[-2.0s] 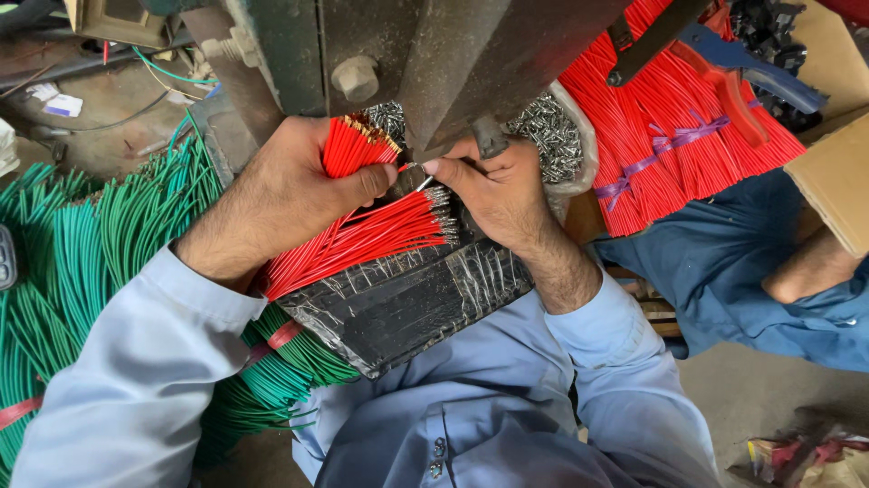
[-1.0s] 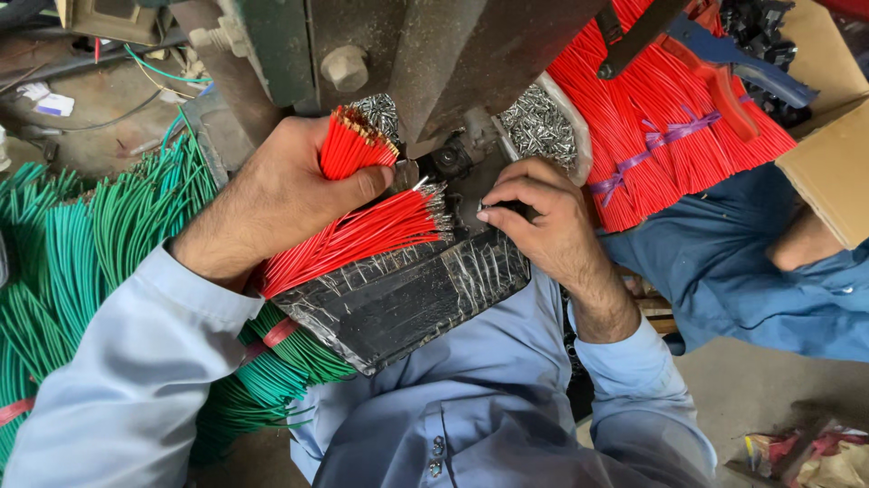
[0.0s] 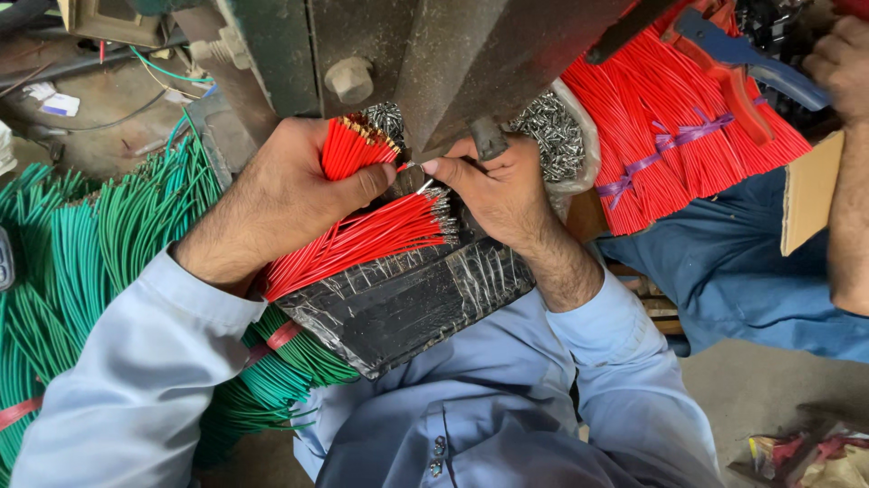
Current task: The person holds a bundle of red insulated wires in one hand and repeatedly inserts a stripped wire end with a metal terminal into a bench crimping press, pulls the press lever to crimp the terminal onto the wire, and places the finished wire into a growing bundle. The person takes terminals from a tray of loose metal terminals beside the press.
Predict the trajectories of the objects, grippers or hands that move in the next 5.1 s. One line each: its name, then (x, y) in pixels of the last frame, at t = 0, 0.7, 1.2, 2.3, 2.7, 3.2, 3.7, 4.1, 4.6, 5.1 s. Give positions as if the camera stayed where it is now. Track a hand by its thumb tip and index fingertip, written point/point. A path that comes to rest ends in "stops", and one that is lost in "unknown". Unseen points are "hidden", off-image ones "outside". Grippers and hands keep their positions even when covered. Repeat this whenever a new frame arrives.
left hand: (387, 174)/(387, 176) (400, 181)/(394, 170) (386, 173)/(386, 170) (407, 183)/(397, 172) (395, 182)/(391, 182) (391, 181)/(395, 176) (387, 182)/(387, 181) (388, 171)/(385, 174) (383, 174)/(379, 179) (401, 188)/(394, 179)
right hand: (432, 166)/(438, 172) (490, 199)/(485, 195) (442, 159)/(438, 158) (531, 151)/(524, 121) (560, 120)/(554, 109) (484, 204)/(477, 193) (482, 161)/(473, 146) (432, 165)/(433, 165) (428, 165)/(439, 167) (504, 190)/(496, 179)

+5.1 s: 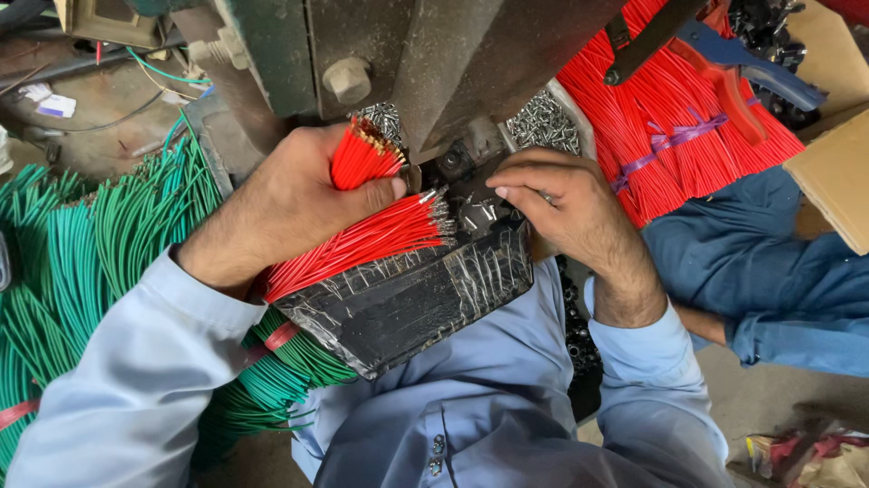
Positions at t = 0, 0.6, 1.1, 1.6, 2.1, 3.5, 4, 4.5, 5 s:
small metal terminal: hidden (490, 200) (480, 185) (451, 158) (414, 167) hidden hidden hidden hidden
left hand: (399, 189)/(391, 180) (391, 182)/(388, 173) (390, 185)/(388, 174) (386, 179)/(393, 175) (386, 177)/(385, 183) (384, 178)/(384, 171) (381, 171)/(381, 176) (407, 203)/(399, 197) (388, 180)/(389, 175)
right hand: (501, 191)/(494, 180) (494, 200)/(493, 189) (487, 196)/(487, 180) (467, 159)/(457, 159) (428, 168)/(436, 175) (438, 160)/(433, 156) (432, 167)/(438, 170) (490, 215)/(487, 202) (451, 169)/(443, 158)

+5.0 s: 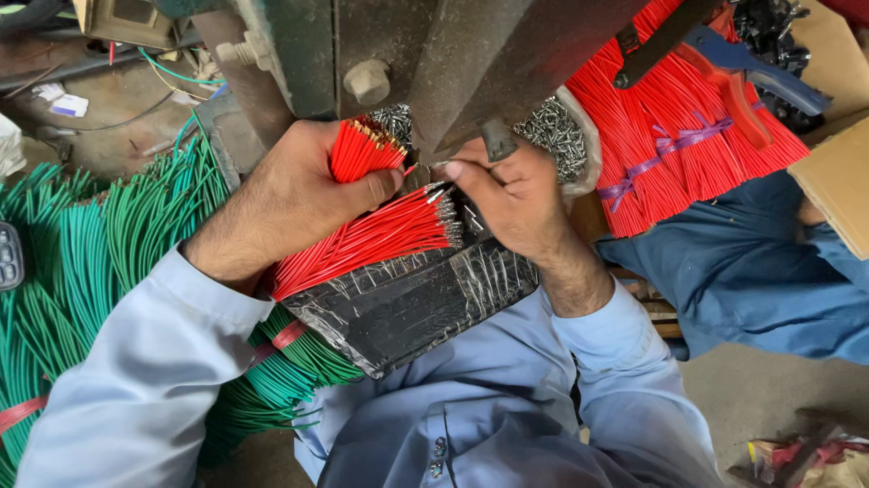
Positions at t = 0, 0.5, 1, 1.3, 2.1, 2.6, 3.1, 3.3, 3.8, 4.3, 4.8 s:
right hand: (457, 171)/(449, 160) (437, 169)/(439, 165) (474, 215)/(468, 201) (482, 199)/(488, 190) (438, 166)/(442, 169) (489, 200)/(481, 189) (485, 169)/(471, 161) (477, 158)/(479, 150) (437, 165)/(441, 171) (439, 184)/(435, 172) (477, 244)/(485, 232)

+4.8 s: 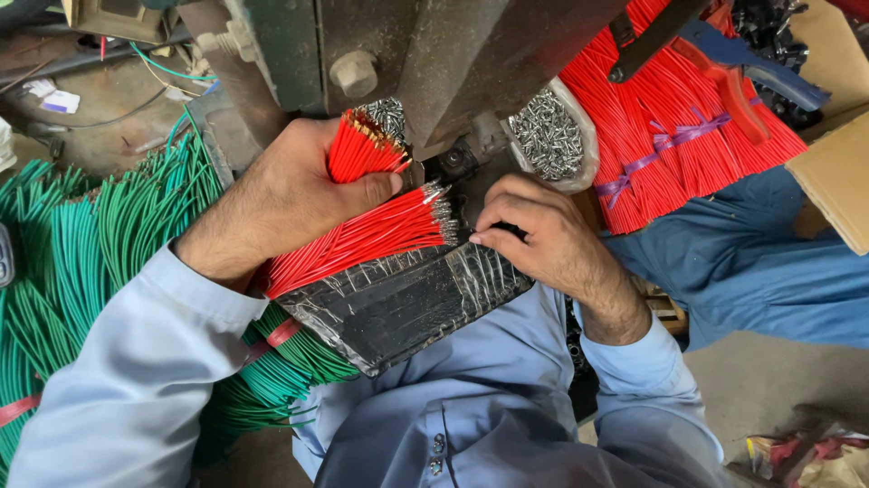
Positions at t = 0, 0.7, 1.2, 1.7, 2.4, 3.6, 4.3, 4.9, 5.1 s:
left hand: (399, 182)/(398, 174) (389, 175)/(385, 172) (379, 172)/(377, 175) (403, 185)/(399, 172) (393, 201)/(384, 191) (398, 190)/(400, 188) (384, 175)/(388, 167) (389, 173)/(388, 174) (390, 173)/(388, 175)
right hand: (474, 241)/(482, 230) (431, 163)/(435, 166) (428, 166)/(432, 168) (538, 163)/(533, 127) (536, 148)/(533, 138) (505, 198)/(499, 193) (436, 164)/(439, 168) stops

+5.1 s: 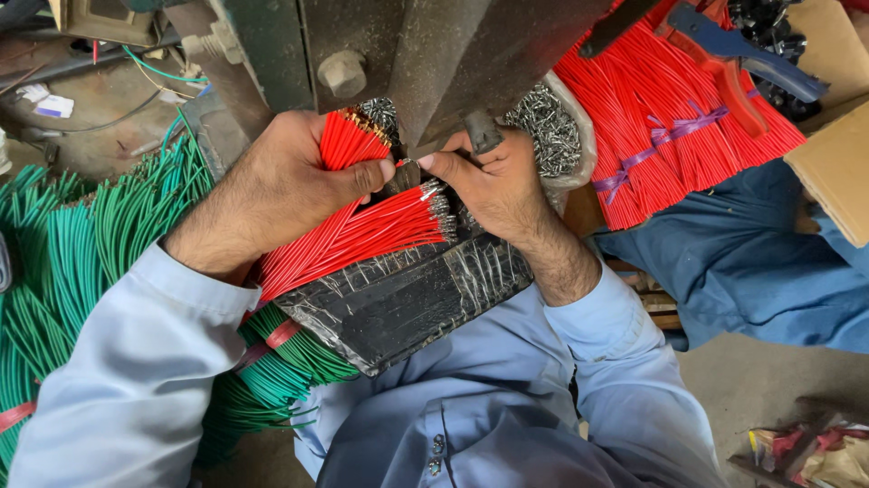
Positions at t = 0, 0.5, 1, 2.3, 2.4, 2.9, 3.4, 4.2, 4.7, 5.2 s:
right hand: (426, 160)/(437, 169) (479, 182)/(471, 167) (490, 176)/(476, 164) (437, 175)/(432, 164) (457, 180)/(450, 166) (480, 173)/(479, 165) (431, 161)/(434, 165) (470, 222)/(464, 208) (448, 162)/(443, 156) (428, 161)/(436, 166)

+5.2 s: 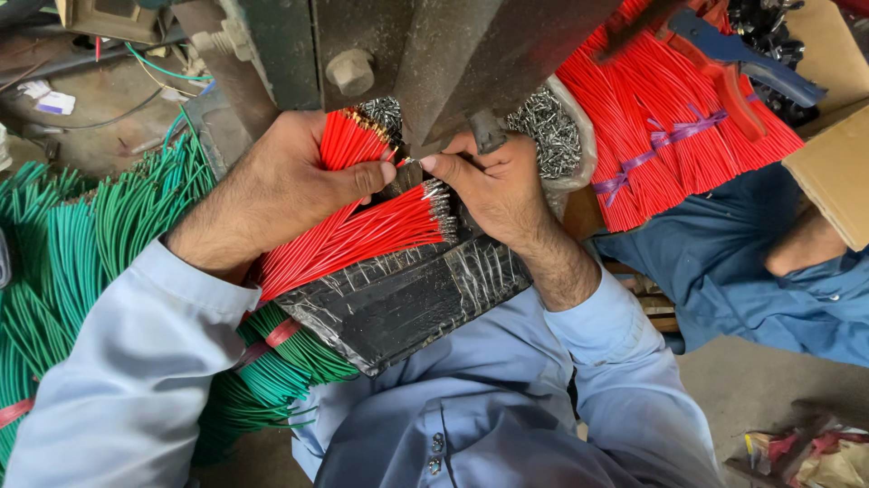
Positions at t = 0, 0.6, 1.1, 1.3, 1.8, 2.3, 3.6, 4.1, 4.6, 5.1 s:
single red wire: hidden hidden hidden hidden hidden hidden (399, 165) (384, 197) hidden hidden
left hand: (387, 174)/(388, 175) (401, 187)/(392, 180) (390, 178)/(379, 178) (389, 171)/(387, 173) (388, 172)/(382, 179) (397, 185)/(388, 174) (388, 171)/(385, 173) (392, 180)/(385, 175) (392, 180)/(388, 176) (386, 169)/(384, 175)
right hand: (429, 162)/(436, 167) (483, 191)/(478, 175) (495, 167)/(491, 168) (466, 156)/(457, 151) (429, 160)/(431, 165) (454, 181)/(447, 171) (431, 162)/(432, 161) (445, 183)/(439, 172) (481, 184)/(472, 169) (439, 155)/(435, 154)

